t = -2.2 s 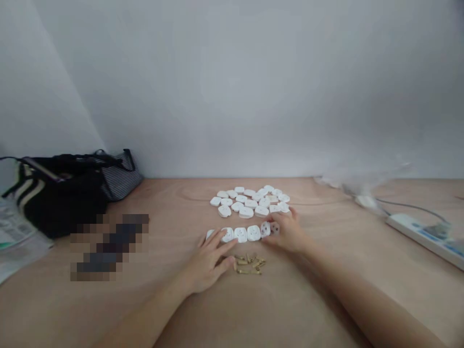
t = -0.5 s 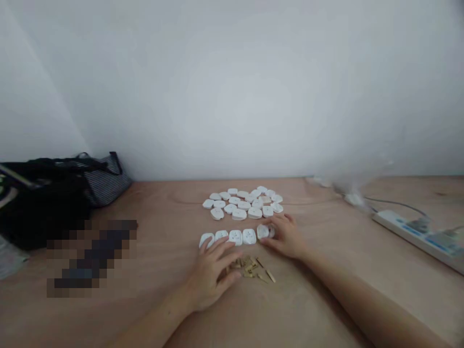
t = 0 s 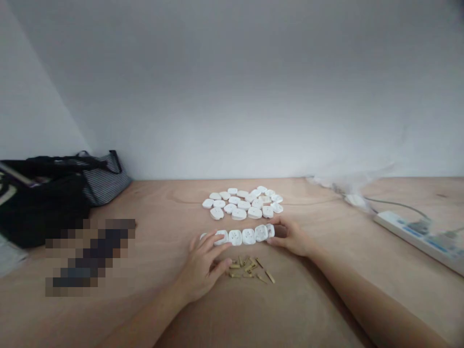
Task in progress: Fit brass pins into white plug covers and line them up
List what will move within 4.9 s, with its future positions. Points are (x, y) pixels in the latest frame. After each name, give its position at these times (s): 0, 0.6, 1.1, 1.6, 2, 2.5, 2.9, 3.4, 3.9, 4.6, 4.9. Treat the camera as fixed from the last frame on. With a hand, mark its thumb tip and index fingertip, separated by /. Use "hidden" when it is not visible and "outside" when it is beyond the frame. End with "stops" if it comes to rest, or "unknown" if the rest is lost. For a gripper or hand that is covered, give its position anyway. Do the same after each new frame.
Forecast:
white plug cover: (205, 237) (205, 237) (205, 237) (207, 237) (209, 237) (212, 238) (212, 238) (212, 238) (209, 236) (250, 261) (251, 259)
white plug cover: (270, 231) (283, 239) (274, 257) (277, 233) (278, 232) stops
pile of brass pins: (249, 269) (249, 269) (249, 269) (249, 269) (249, 269) (252, 266) (255, 259) (249, 259) (247, 261) hidden hidden
left hand: (227, 260)/(232, 246) (230, 265)/(233, 248) (230, 266)/(235, 251) (234, 274)/(228, 237) unknown
right hand: (270, 240)/(270, 226) (283, 248)/(281, 231) (276, 272)/(267, 247) (278, 238)/(281, 231) (272, 260)/(264, 236) (277, 342)/(249, 274) (281, 310)/(261, 257) (280, 307)/(260, 259) (261, 273)/(254, 253) (249, 284)/(242, 251) (252, 277)/(249, 254)

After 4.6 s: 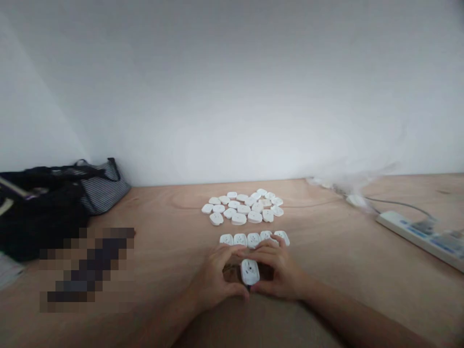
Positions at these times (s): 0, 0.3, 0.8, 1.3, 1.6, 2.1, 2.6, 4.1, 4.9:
brass pin: hidden (230, 275) (245, 273) (246, 272) (246, 271) hidden hidden hidden hidden
brass pin: hidden hidden hidden hidden hidden hidden (233, 267) (247, 266) (237, 270)
left hand: (249, 300)/(244, 251) (227, 277)/(225, 271) (243, 273)/(239, 277) (246, 271)/(241, 276) (245, 267)/(240, 274) (241, 263)/(236, 255) (228, 262)/(230, 270) (248, 268)/(251, 264) (233, 273)/(233, 278)
right hand: (250, 295)/(242, 260) (254, 287)/(249, 263) (253, 285)/(249, 261) (252, 286)/(250, 263) (253, 287)/(251, 263) (253, 286)/(250, 262) (254, 289)/(250, 261) (249, 299)/(246, 264) (251, 291)/(249, 260)

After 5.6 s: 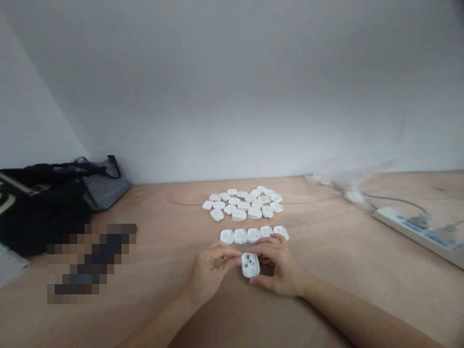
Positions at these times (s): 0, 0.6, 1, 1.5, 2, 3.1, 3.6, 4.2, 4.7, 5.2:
white plug cover: (250, 265) (250, 260) (246, 262) (244, 263) (245, 263) (246, 261) (246, 266) (212, 238) stops
white plug cover: (227, 237) (227, 237) (227, 237) (227, 237) (227, 237) (227, 237) (227, 237) (227, 237) (226, 237) (248, 267)
brass pin: hidden hidden hidden (261, 252) (260, 238) (251, 259) hidden hidden hidden hidden
left hand: (240, 258)/(242, 258) (250, 284)/(250, 247) (250, 280)/(249, 251) (249, 282)/(246, 252) (251, 282)/(247, 253) (254, 280)/(248, 252) (248, 276)/(252, 249) (213, 249)/(216, 229) (227, 245)/(232, 224) (248, 282)/(252, 249)
right hand: (251, 284)/(246, 256) (250, 279)/(248, 250) (255, 287)/(253, 247) (264, 249)/(268, 254) (269, 240)/(260, 237) (253, 258)/(248, 251) (247, 260)/(244, 255) (266, 242)/(265, 239) (266, 258)/(265, 256) (255, 288)/(248, 251)

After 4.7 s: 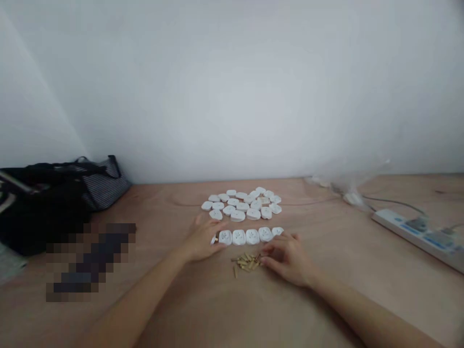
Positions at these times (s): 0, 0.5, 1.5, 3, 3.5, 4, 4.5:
white plug cover: (225, 237) (246, 267) (252, 262) (257, 256) (254, 258) (246, 268) (246, 267)
left hand: (226, 245)/(231, 224) (246, 282)/(250, 250) (234, 268)/(237, 275) (235, 259)/(244, 256) (234, 257)/(238, 263) (242, 256)/(245, 260) (245, 263)/(243, 250)
right hand: (264, 259)/(263, 256) (252, 288)/(246, 251) (256, 278)/(250, 256) (257, 269)/(257, 249) (256, 275)/(252, 251) (247, 289)/(242, 254) (246, 288)/(242, 255)

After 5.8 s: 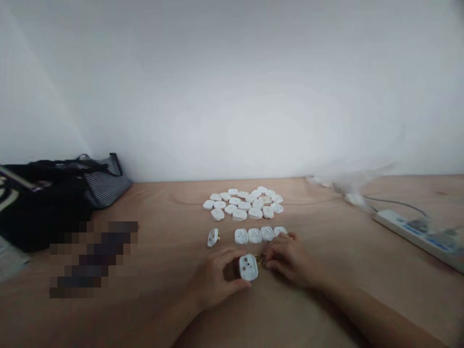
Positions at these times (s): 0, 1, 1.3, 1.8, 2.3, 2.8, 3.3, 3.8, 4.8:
white plug cover: (249, 268) (248, 266) (249, 265) (248, 257) (224, 238) stops
white plug cover: (241, 236) (241, 236) (241, 236) (241, 236) (241, 236) (240, 236) (261, 266) (258, 266) (256, 270)
brass pin: (264, 264) (253, 265) hidden hidden hidden hidden hidden hidden hidden
left hand: (249, 286)/(250, 257) (251, 283)/(249, 257) (252, 280)/(251, 257) (242, 268)/(234, 241) (216, 247)/(217, 224) (235, 263)/(237, 264) (244, 270)/(244, 270) (239, 262)/(240, 267) (250, 272)/(257, 271)
right hand: (268, 262)/(269, 266) (256, 265)/(252, 268) (253, 281)/(248, 245) (248, 273)/(248, 250) (225, 246)/(224, 231) (239, 247)/(240, 231) (259, 283)/(258, 259) (257, 283)/(254, 258) (254, 290)/(250, 261)

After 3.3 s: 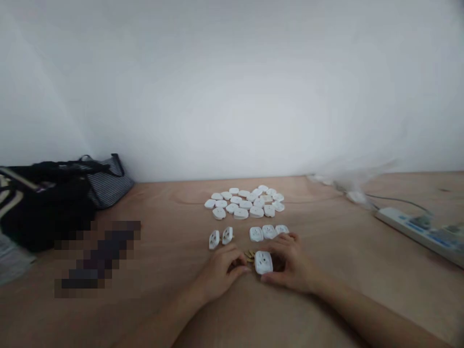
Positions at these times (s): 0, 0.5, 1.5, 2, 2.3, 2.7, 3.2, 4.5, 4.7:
white plug cover: (263, 263) (260, 263) (258, 267) (261, 263) (265, 258) (261, 262) (259, 269) (250, 267) (251, 269)
left hand: (247, 267)/(246, 267) (241, 260)/(242, 265) (253, 269)/(259, 268) (248, 264)/(254, 261) (245, 263)/(248, 262) (245, 255)/(244, 259) (252, 259)/(252, 264) (248, 280)/(254, 257) (248, 281)/(255, 259)
right hand: (262, 280)/(260, 256) (259, 280)/(256, 256) (256, 287)/(252, 258) (259, 280)/(256, 254) (263, 272)/(262, 250) (260, 280)/(256, 253) (256, 287)/(252, 257) (276, 258)/(282, 259) (275, 260)/(278, 264)

